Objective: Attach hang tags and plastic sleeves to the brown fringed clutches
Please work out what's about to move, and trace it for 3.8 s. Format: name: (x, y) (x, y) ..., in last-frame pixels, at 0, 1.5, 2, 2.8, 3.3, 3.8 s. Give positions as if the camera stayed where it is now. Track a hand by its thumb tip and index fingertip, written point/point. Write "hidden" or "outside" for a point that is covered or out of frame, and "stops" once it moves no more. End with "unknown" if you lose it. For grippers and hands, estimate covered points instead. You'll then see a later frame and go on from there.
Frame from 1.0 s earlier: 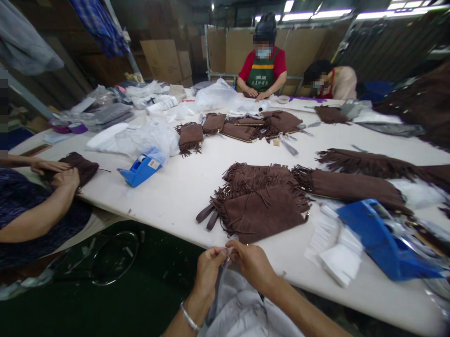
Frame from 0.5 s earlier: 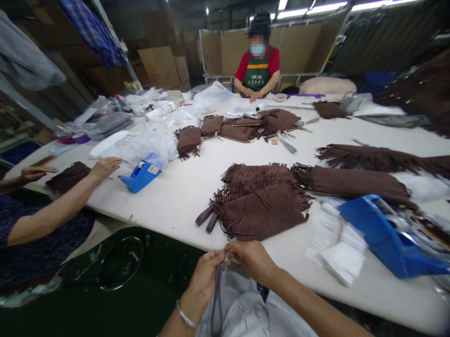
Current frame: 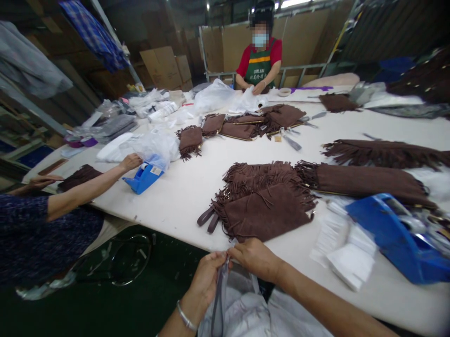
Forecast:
long clear plastic sleeve with strap: (220, 295) (220, 298) (222, 296) (210, 311) (213, 302) (215, 306)
left hand: (228, 255)/(227, 258) (230, 265)/(230, 265) (230, 264)/(230, 266) (228, 259)/(231, 265) (233, 263)/(236, 266) (231, 265)/(234, 271)
right hand: (233, 259)/(234, 258) (236, 265)/(230, 262) (235, 266)/(231, 263) (236, 263)/(236, 265) (244, 254)/(230, 240) (245, 259)/(232, 251)

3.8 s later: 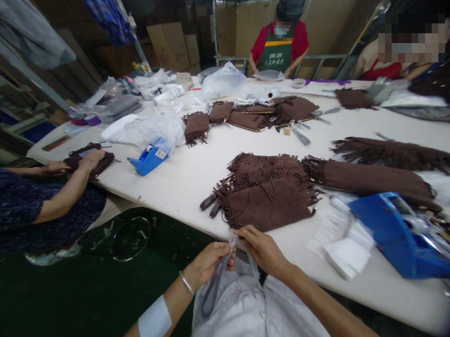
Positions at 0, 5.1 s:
brown fringed clutch: (371, 181) (284, 126)
left hand: (232, 247)/(234, 253) (261, 166)/(275, 175)
right hand: (247, 242)/(234, 235) (345, 105)/(354, 94)

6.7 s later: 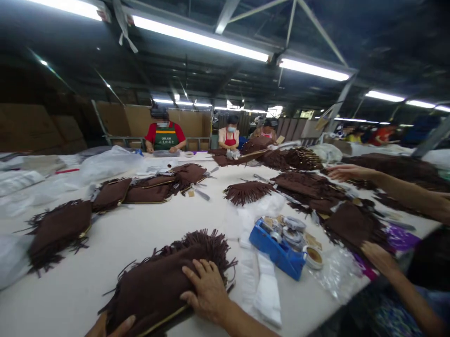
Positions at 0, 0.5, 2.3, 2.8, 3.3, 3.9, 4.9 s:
brown fringed clutch: (163, 286) (171, 290) (163, 292) (169, 290) (176, 287) stops
small clear plastic sleeve: hidden hidden hidden hidden (272, 295) (280, 289) (293, 285)
right hand: (186, 294)/(187, 266) (190, 303)/(188, 277) (181, 315)/(182, 281) (293, 291)/(299, 309) (279, 291)/(283, 298) (288, 283)/(289, 298) (299, 274)/(300, 283)

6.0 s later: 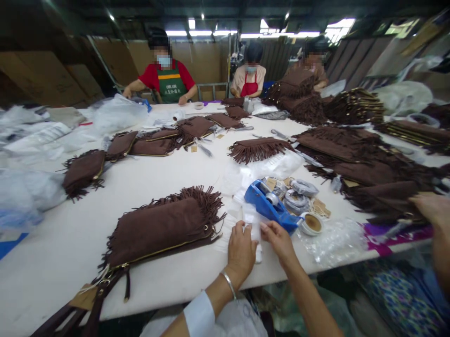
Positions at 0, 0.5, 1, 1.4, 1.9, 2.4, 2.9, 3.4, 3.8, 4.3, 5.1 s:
small clear plastic sleeve: (255, 230) (194, 291) (109, 321) outside outside (97, 322) (99, 331) outside (97, 334) (99, 330) (94, 324)
left hand: (252, 243)/(253, 227) (195, 271)/(200, 273) (107, 307)/(115, 317) (98, 323)/(105, 332) (84, 336)/outside (79, 322)/(92, 314) outside outside (90, 336)/(101, 335) (92, 331)/(103, 329) (91, 315)/(108, 312)
right hand: (263, 225)/(264, 231) (200, 270)/(207, 277) (128, 279)/(131, 283) (112, 293)/(120, 292) (101, 296)/(118, 294) (106, 315)/(118, 320) (111, 302)/(121, 312) (106, 295)/(117, 298) (88, 297)/(105, 303) (87, 297)/(105, 303) (96, 293)/(112, 300)

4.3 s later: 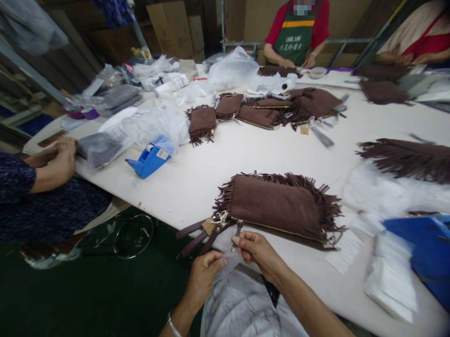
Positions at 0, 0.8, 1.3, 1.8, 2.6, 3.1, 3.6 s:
small clear plastic sleeve: (229, 262) (232, 258) (238, 256) (239, 243) (245, 240) (244, 236) (240, 238)
left hand: (227, 260)/(228, 262) (231, 250)/(233, 253) (237, 244)/(239, 245) (234, 232)/(234, 228) (243, 223)/(241, 226) stops
right hand: (235, 238)/(241, 248) (236, 236)/(240, 248) (244, 245)/(247, 252) (247, 227)/(249, 235) (249, 228)/(250, 233) (249, 230)/(244, 230) (250, 234)/(241, 228)

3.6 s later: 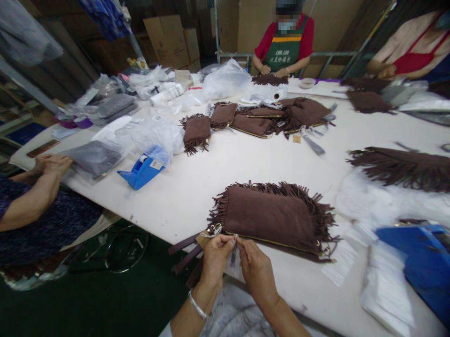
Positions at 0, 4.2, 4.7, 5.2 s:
right hand: (244, 249)/(235, 242) outside (249, 248)/(239, 246) (240, 241)/(232, 241)

